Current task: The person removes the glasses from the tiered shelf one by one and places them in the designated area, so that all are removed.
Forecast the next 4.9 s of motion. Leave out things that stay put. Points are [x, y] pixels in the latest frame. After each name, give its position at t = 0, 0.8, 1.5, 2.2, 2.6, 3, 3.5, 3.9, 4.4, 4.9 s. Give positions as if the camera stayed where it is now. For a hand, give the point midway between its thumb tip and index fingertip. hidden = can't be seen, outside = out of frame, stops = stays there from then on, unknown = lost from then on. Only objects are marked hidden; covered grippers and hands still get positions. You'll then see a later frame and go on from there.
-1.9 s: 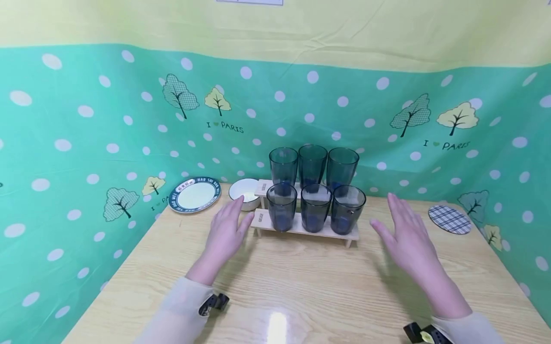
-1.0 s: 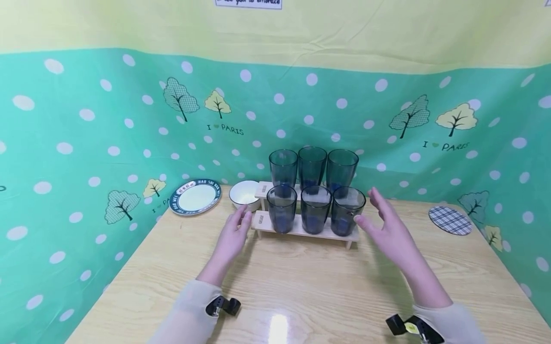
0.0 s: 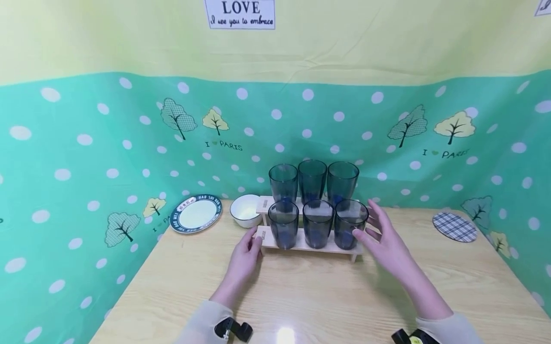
smoky gray glass: [350, 225] [349, 225] [350, 225] [351, 225] [360, 221] [385, 217] [392, 218] [392, 221] [389, 224] [389, 225]
right hand: [361, 215] [354, 214] [352, 215] [355, 215] [366, 211] [394, 207] [398, 210] [399, 212] stops

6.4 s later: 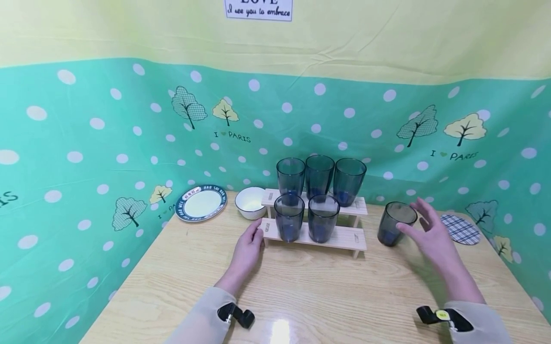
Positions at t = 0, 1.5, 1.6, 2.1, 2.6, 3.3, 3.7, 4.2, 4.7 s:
right hand: [408, 210] [347, 199] [342, 200] [328, 206] [323, 210] [321, 208] [321, 208] [321, 209] [326, 207]

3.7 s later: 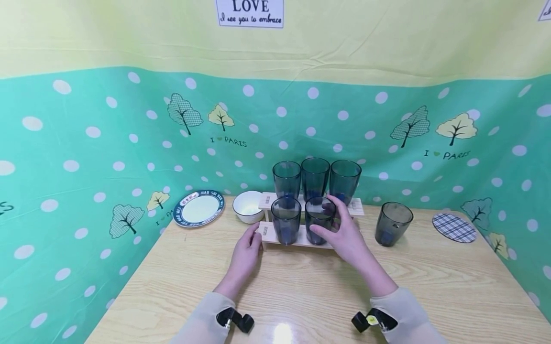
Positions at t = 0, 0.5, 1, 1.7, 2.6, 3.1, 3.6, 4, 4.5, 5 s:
smoky gray glass: [319, 222] [319, 221] [324, 220] [350, 222] [399, 234] [421, 236] [434, 236] [436, 232] [434, 231] [431, 231]
right hand: [317, 210] [317, 210] [322, 209] [350, 210] [403, 223] [425, 224] [440, 223] [445, 220] [443, 219] [439, 219]

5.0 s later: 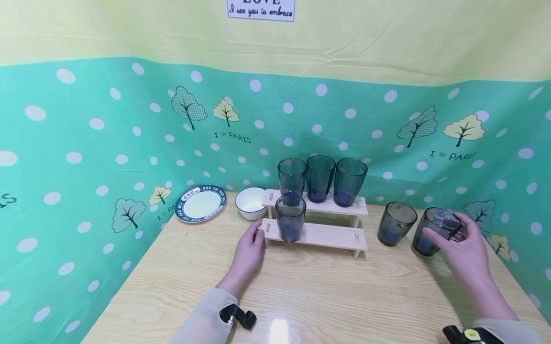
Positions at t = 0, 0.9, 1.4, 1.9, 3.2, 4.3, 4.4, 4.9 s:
right hand: [444, 220] [437, 220] [439, 221] [439, 221] [415, 199] [338, 201] [332, 202] [310, 206]

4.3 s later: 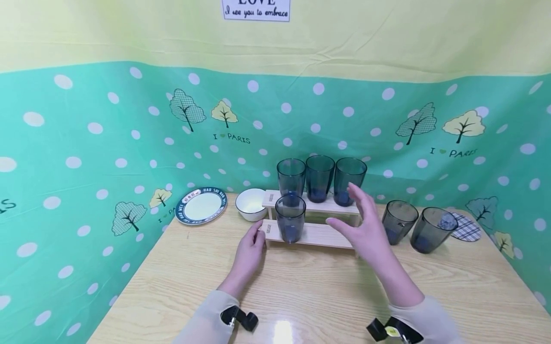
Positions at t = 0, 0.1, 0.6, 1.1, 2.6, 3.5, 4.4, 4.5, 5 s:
right hand: [338, 200] [332, 202] [309, 206] [297, 208] [288, 209] stops

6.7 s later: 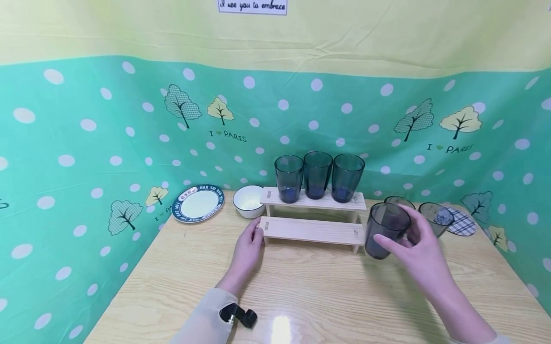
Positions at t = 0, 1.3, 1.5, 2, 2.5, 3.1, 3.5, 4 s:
smoky gray glass: [386, 230] [467, 247] [477, 246] [483, 242] [477, 238] [474, 237] [471, 235] [468, 235]
right hand: [389, 219] [481, 235] [491, 235] [499, 231] [493, 228] [489, 228] [484, 226] [481, 226]

